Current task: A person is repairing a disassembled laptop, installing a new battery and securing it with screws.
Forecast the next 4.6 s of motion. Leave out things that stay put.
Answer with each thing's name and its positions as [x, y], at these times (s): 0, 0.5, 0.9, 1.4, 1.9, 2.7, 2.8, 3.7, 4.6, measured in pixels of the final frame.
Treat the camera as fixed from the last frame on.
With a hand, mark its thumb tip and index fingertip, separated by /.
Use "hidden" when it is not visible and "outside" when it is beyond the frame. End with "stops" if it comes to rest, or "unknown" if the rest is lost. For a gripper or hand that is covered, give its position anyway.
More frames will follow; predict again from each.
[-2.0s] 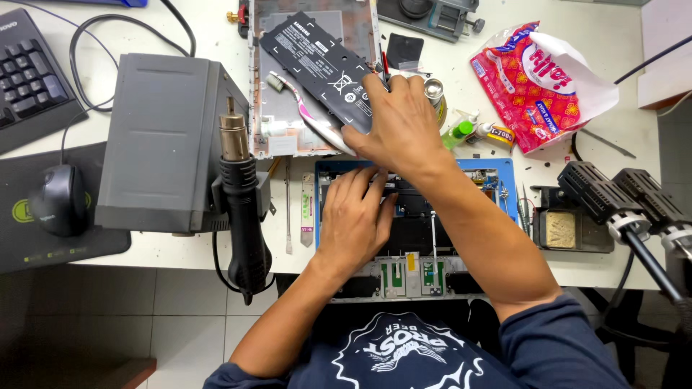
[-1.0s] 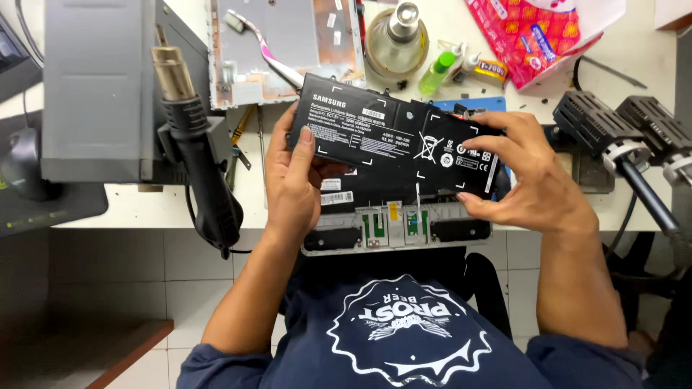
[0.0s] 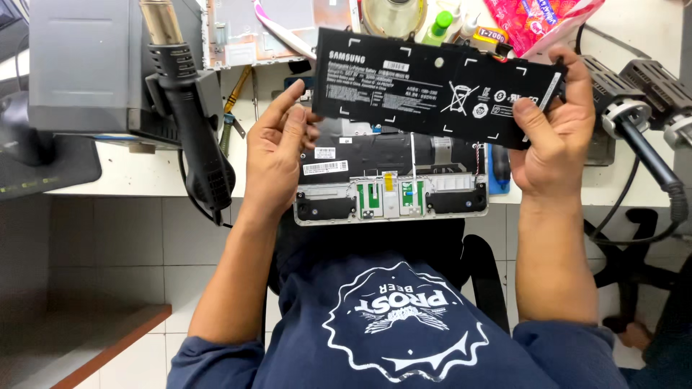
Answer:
black Samsung laptop battery: [435, 90] [439, 98] [438, 103] [401, 145] [395, 149] [394, 153] [394, 154] [411, 143] [393, 155]
left hand: [301, 114]/[304, 86] [305, 129]/[305, 105] [296, 137]/[287, 105] [274, 134]/[273, 100] [279, 132]/[264, 97] [286, 129]/[267, 93] [282, 129]/[265, 93] [274, 123]/[255, 84] [345, 193]/[297, 100]
right hand: [512, 101]/[549, 55] [517, 99]/[548, 56] [520, 102]/[550, 58] [473, 126]/[484, 90] [465, 131]/[476, 95] [463, 138]/[474, 101] [462, 139]/[474, 102] [480, 133]/[496, 95] [467, 141]/[478, 107]

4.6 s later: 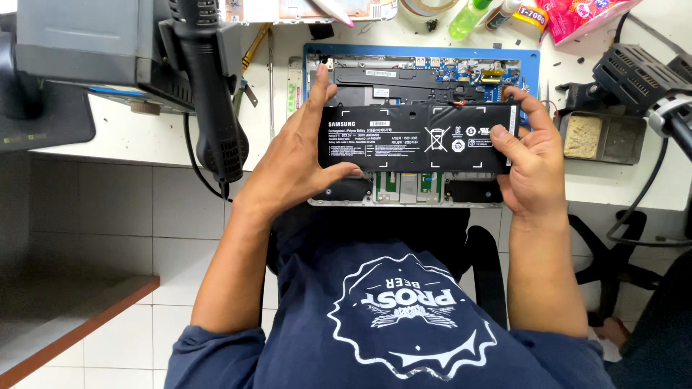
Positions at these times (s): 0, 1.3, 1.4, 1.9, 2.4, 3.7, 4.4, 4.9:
left hand: [362, 174]/[322, 67] [382, 179]/[372, 95] [381, 179]/[373, 95] [381, 178]/[375, 124] [382, 178]/[384, 126] stops
right hand: [494, 128]/[509, 92] [466, 144]/[499, 105] [463, 148]/[496, 112] [460, 157]/[489, 121] [467, 152]/[497, 121] [479, 153]/[505, 119] stops

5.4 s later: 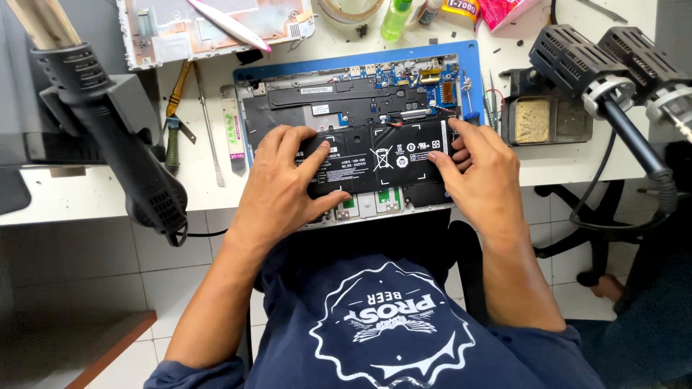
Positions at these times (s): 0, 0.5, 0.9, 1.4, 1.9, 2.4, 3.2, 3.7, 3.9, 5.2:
blue and black screwdriver: [471, 112] [471, 112] [471, 112] [471, 112] [471, 112] [471, 112] [472, 121] [465, 114] [427, 125] [356, 148]
left hand: [342, 190]/[328, 145] [343, 197]/[332, 128] [341, 201]/[332, 129] [348, 197]/[333, 124] [348, 194]/[332, 126] [347, 191]/[333, 124] [338, 142]/[340, 107] [275, 163]/[290, 150] [311, 193]/[313, 165] [296, 128]/[305, 122]
right hand: [432, 153]/[451, 123] [432, 151]/[451, 123] [458, 153]/[466, 125] [460, 155]/[454, 132] [466, 151]/[449, 137] [476, 156]/[446, 149] [474, 147]/[476, 124] [471, 135]/[484, 103] [429, 145]/[428, 126] [355, 163]/[351, 145]

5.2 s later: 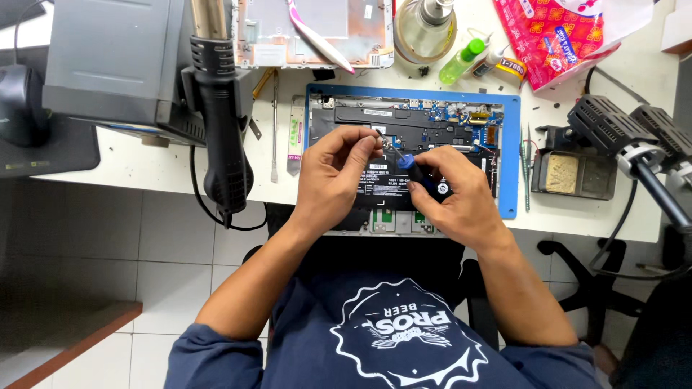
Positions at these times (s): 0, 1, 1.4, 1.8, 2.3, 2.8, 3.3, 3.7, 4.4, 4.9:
blue and black screwdriver: [413, 169] [414, 174] [410, 179] [414, 176] [426, 172] [425, 175] [429, 178] [427, 178] [457, 147] [419, 129]
left hand: [372, 140]/[380, 137] [380, 149]/[380, 143] [375, 147]/[376, 145] [361, 142]/[368, 150] [349, 138]/[359, 149] [349, 141]/[357, 150] [352, 148]/[359, 157] [353, 146]/[361, 157] [338, 148]/[347, 139] [308, 162]/[317, 146]
right hand: [411, 181]/[411, 164] [412, 182]/[418, 166] [403, 183]/[413, 173] [410, 182]/[419, 170] [428, 180]/[433, 166] [427, 184]/[428, 164] [435, 179]/[427, 168] [434, 178]/[427, 169] [463, 153]/[469, 132] [434, 125]/[450, 105]

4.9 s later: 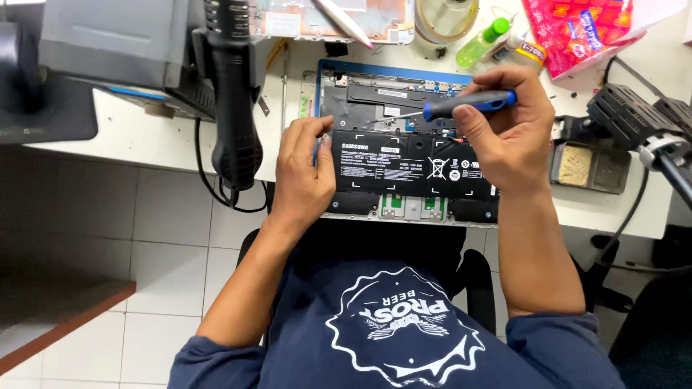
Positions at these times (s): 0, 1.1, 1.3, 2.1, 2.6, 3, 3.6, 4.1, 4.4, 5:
blue and black screwdriver: [441, 108] [354, 137] [331, 136] [327, 121] [327, 129] [358, 105] [454, 112] [456, 107] [456, 107] [461, 115]
left hand: [321, 139]/[331, 123] [344, 157]/[325, 113] [346, 151]/[339, 125] [321, 135]/[327, 134] [332, 137]/[334, 136] [316, 140]/[323, 113] [384, 141]/[393, 130] [392, 142]/[397, 131] stops
right hand: [457, 105]/[475, 84] [351, 138]/[347, 120] [327, 140]/[320, 119] [310, 136]/[311, 95] [335, 139]/[314, 125] [357, 119]/[356, 87] [483, 108]/[500, 76] [491, 99]/[502, 71] [493, 99]/[503, 71] [492, 114]/[514, 81]

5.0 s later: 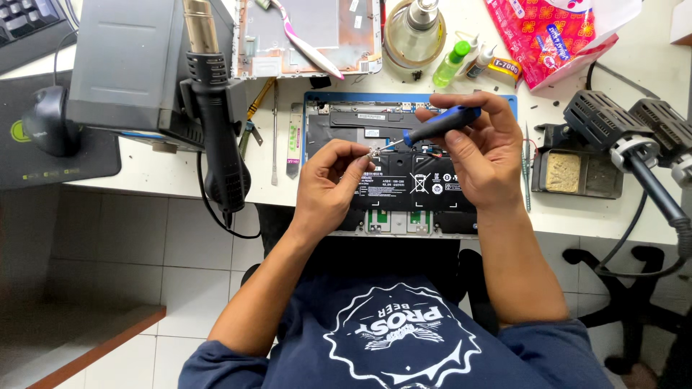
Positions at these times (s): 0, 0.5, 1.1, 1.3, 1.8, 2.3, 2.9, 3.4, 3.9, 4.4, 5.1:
blue and black screwdriver: [422, 133] [415, 132] [414, 138] [414, 141] [428, 142] [446, 139] [440, 141] [457, 149] [491, 146] [465, 140] [432, 126]
left hand: [365, 158]/[368, 151] [367, 156]/[368, 147] [360, 154]/[373, 150] [361, 156]/[368, 153] [374, 160]/[375, 160] [363, 144]/[371, 143] [362, 142]/[370, 138] [374, 142]/[380, 140] [378, 137]/[404, 137] [394, 156]/[398, 138] [420, 148]/[419, 142]
right hand: [450, 129]/[466, 99] [446, 131]/[462, 103] [446, 136]/[458, 110] [446, 138]/[458, 112] [460, 140]/[474, 116] [481, 143]/[504, 121] [476, 147]/[500, 129] [489, 159]/[517, 143] [530, 157]/[556, 140] [473, 138]/[492, 122] [414, 130]/[424, 107]

